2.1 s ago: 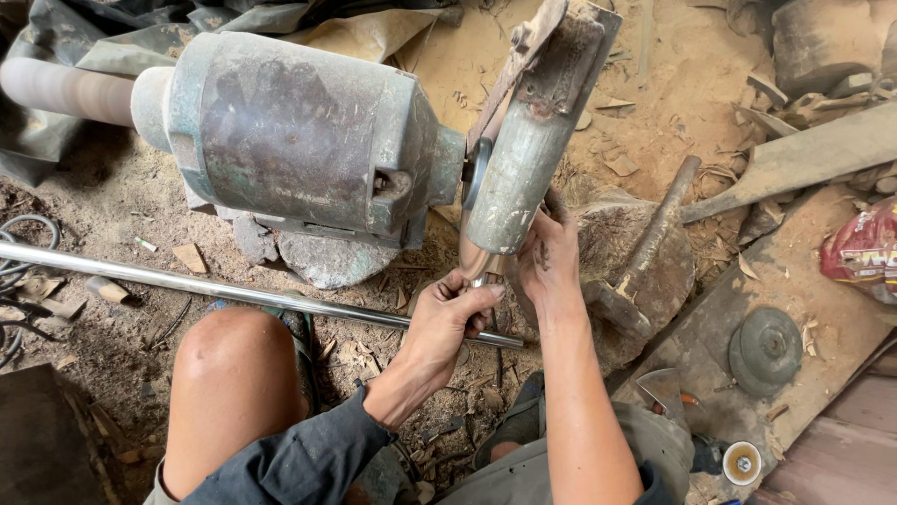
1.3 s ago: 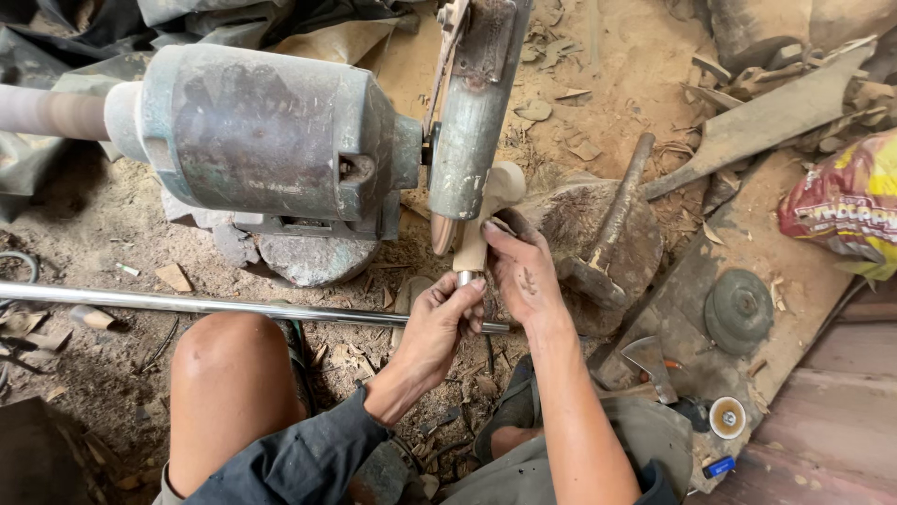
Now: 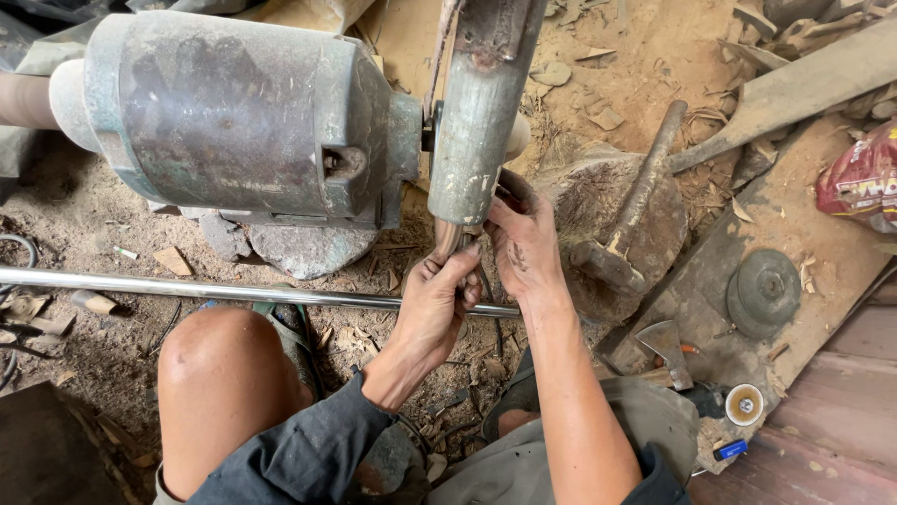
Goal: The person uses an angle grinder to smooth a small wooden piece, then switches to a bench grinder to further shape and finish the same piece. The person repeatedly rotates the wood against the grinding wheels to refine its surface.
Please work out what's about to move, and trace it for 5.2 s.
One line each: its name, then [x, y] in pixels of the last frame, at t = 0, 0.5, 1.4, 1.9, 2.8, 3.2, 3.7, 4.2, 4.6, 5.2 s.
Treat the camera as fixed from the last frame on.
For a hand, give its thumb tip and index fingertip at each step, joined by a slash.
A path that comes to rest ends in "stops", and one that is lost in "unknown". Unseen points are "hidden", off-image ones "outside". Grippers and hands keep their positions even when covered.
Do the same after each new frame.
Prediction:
curved wooden handle with metal ferrule: [481, 210] [476, 229] [464, 256] [496, 259] [478, 230] [473, 235] [458, 241] [462, 269] [498, 243] [477, 230]
left hand: [473, 250]/[473, 257] [471, 261]/[471, 265] [474, 324]/[473, 336] [503, 337]/[492, 339] [479, 262]/[481, 265] [474, 261]/[476, 270] [464, 283]/[464, 296] [479, 338]/[479, 353] [488, 314]/[493, 318] [473, 262]/[479, 262]
right hand: [485, 196]/[483, 169] [478, 203]/[477, 177] [465, 274]/[459, 241] [513, 274]/[499, 248] [490, 200]/[486, 176] [480, 200]/[475, 182] [460, 234]/[465, 203] [469, 292]/[466, 253] [508, 268]/[494, 236] [484, 218]/[482, 190]

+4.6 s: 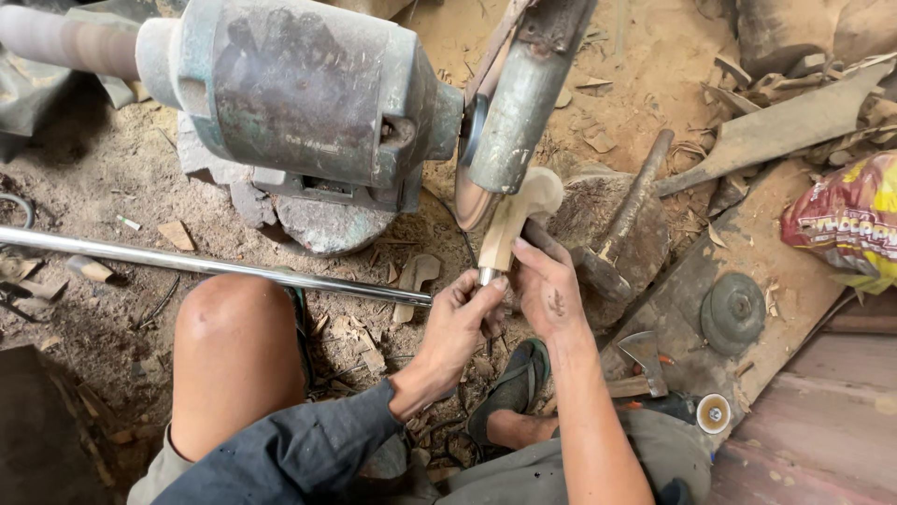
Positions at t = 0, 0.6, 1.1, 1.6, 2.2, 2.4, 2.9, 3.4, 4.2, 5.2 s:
curved wooden handle with metal ferrule: [510, 222] [492, 210] [485, 213] [479, 228] [495, 261] [509, 255] [490, 216] [489, 209] [477, 230] [509, 246]
left hand: [499, 285]/[501, 291] [486, 239]/[491, 241] [483, 240]/[486, 247] [488, 275]/[490, 286] [515, 327]/[512, 334] [519, 322]/[511, 327] [493, 271]/[496, 279] [487, 234]/[491, 235] [487, 278]/[489, 294] [518, 315]/[509, 318]
right hand: [520, 242]/[506, 217] [501, 197]/[498, 175] [493, 199]/[494, 172] [488, 234]/[482, 207] [514, 275]/[493, 259] [530, 270]/[500, 249] [508, 225]/[492, 206] [500, 190]/[494, 173] [483, 238]/[477, 213] [534, 261]/[500, 235]

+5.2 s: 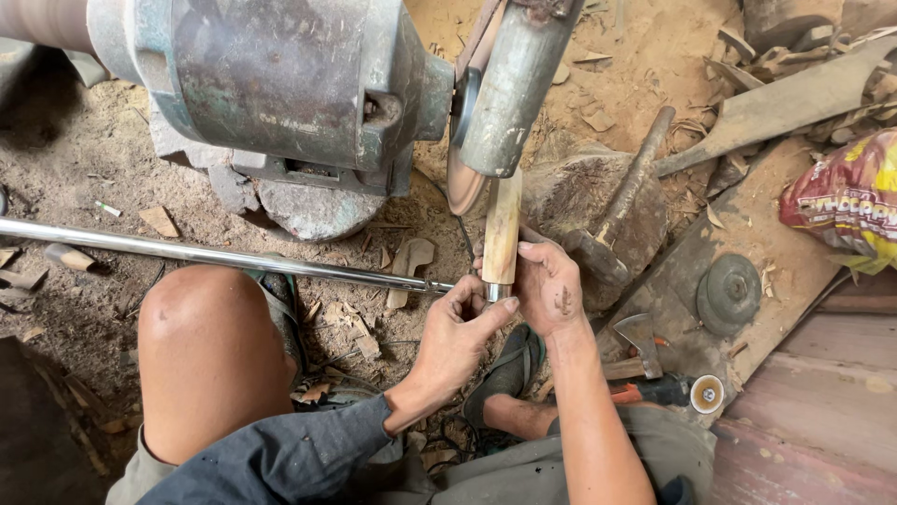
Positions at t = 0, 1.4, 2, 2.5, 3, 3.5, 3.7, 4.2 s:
curved wooden handle with metal ferrule: [502, 230] [474, 197] [465, 204] [460, 219] [453, 224] [494, 222] [506, 209] [510, 186]
left hand: [511, 304]/[500, 306] [467, 223]/[470, 226] [460, 237]/[463, 241] [449, 257]/[451, 266] [439, 279]/[443, 284] [459, 279]/[454, 269] [462, 258]/[462, 250] [467, 233]/[470, 231]
right hand: [528, 247]/[492, 217] [496, 179]/[492, 154] [483, 191]/[480, 167] [470, 215]/[468, 188] [461, 239]/[457, 209] [495, 243]/[498, 211] [507, 223]/[519, 191] [518, 194]/[525, 161]

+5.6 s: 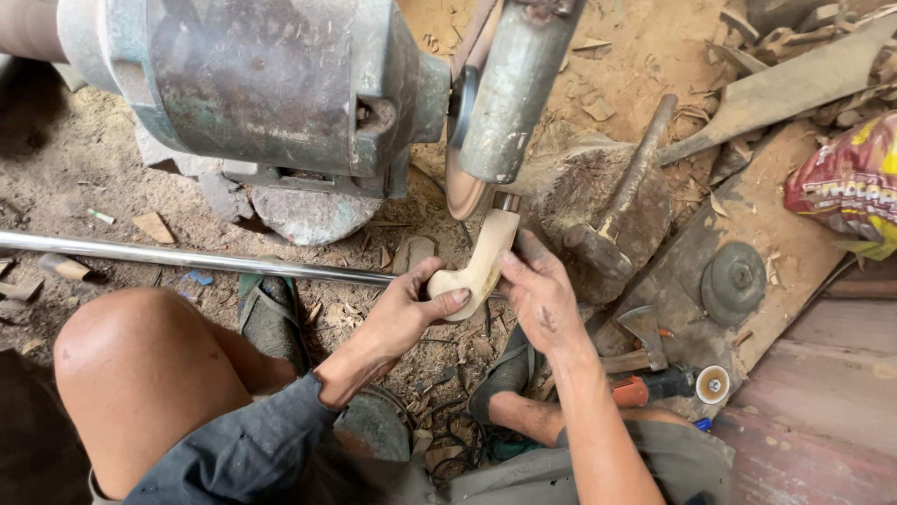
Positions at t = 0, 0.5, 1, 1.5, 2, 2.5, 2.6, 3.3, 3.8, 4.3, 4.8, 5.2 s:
curved wooden handle with metal ferrule: [485, 262] [481, 238] [474, 235] [473, 224] [473, 226] [466, 213] [466, 213] [464, 236] [475, 230] [471, 225] [468, 226] [460, 243]
left hand: [463, 293]/[457, 265] [459, 255]/[465, 242] [453, 246]/[459, 233] [448, 242]/[453, 240] [446, 243]/[456, 237] [439, 223]/[452, 221] [438, 220]/[451, 219] [435, 251]/[449, 247] [445, 254]/[457, 247] [447, 224]/[461, 218] [439, 233]/[453, 230] [432, 257]/[450, 254]
right hand: [502, 257]/[487, 231] [509, 209]/[493, 185] [506, 202]/[496, 180] [491, 198]/[477, 175] [498, 191]/[478, 175] [491, 172]/[473, 161] [491, 168]/[473, 157] [481, 205]/[465, 185] [496, 210]/[479, 186] [500, 184]/[484, 162] [485, 191]/[472, 171] [476, 219]/[463, 194]

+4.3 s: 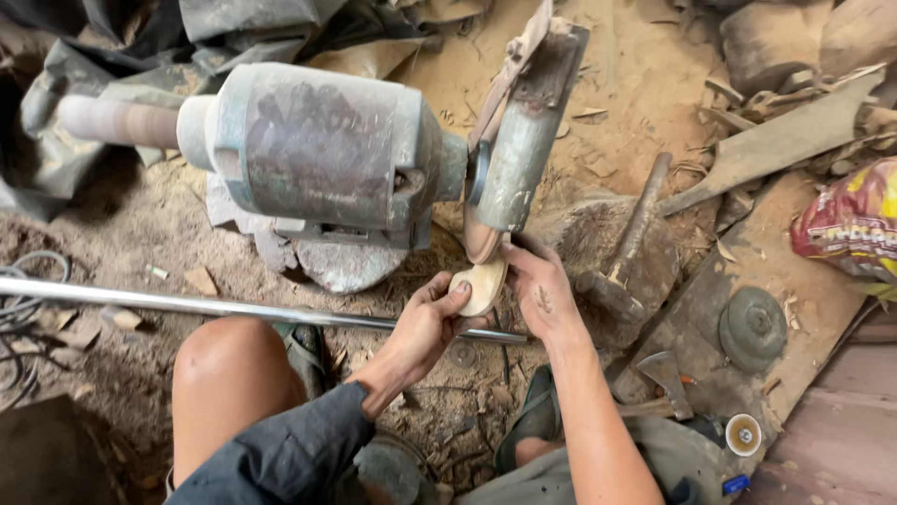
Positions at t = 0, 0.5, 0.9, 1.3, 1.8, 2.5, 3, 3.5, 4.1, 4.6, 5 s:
curved wooden handle with metal ferrule: [486, 279] [484, 280] [477, 295] [490, 307] [494, 279] [482, 276] [478, 293] [496, 308] [482, 284] [487, 275] [494, 273]
left hand: [465, 279]/[477, 273] [458, 287]/[471, 284] [452, 309]/[469, 306] [460, 336]/[463, 318] [467, 294]/[478, 285] [461, 280]/[474, 275] [452, 307]/[465, 303] [464, 337]/[463, 316] [465, 295]/[469, 293] [470, 281]/[479, 275] [475, 281]/[484, 270]
right hand: [511, 243]/[496, 224] [497, 250]/[486, 232] [490, 274]/[478, 252] [512, 302]/[499, 272] [520, 266]/[508, 238] [501, 251]/[495, 226] [490, 281]/[486, 250] [508, 309]/[496, 282] [501, 267]/[492, 242] [503, 250]/[496, 225] [506, 245]/[500, 223]

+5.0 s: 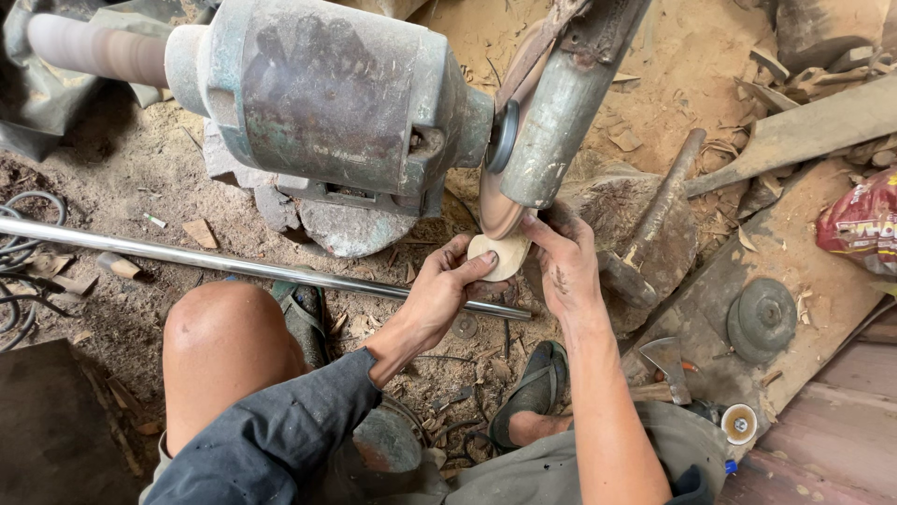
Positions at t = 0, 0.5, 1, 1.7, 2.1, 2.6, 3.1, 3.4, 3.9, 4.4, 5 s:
curved wooden handle with metal ferrule: [509, 248] [500, 252] [489, 261] [508, 281] [506, 264] [497, 262] [491, 275] [497, 291] [515, 271] [508, 250] [495, 258]
left hand: [488, 255]/[497, 243] [482, 259]/[491, 250] [467, 271]/[475, 264] [485, 317]/[475, 293] [487, 276]/[488, 273] [474, 272]/[483, 265] [463, 297]/[472, 284] [465, 319]/[469, 306] [486, 318]/[468, 285] [485, 267]/[493, 266] [473, 265]/[485, 271]
right hand: [527, 219]/[520, 193] [519, 227]/[514, 204] [504, 243]/[501, 217] [529, 282]/[517, 256] [529, 247]/[519, 222] [515, 244]/[508, 217] [504, 269]/[501, 241] [510, 290]/[504, 258] [522, 289]/[526, 245] [529, 244]/[526, 209] [516, 243]/[511, 212]

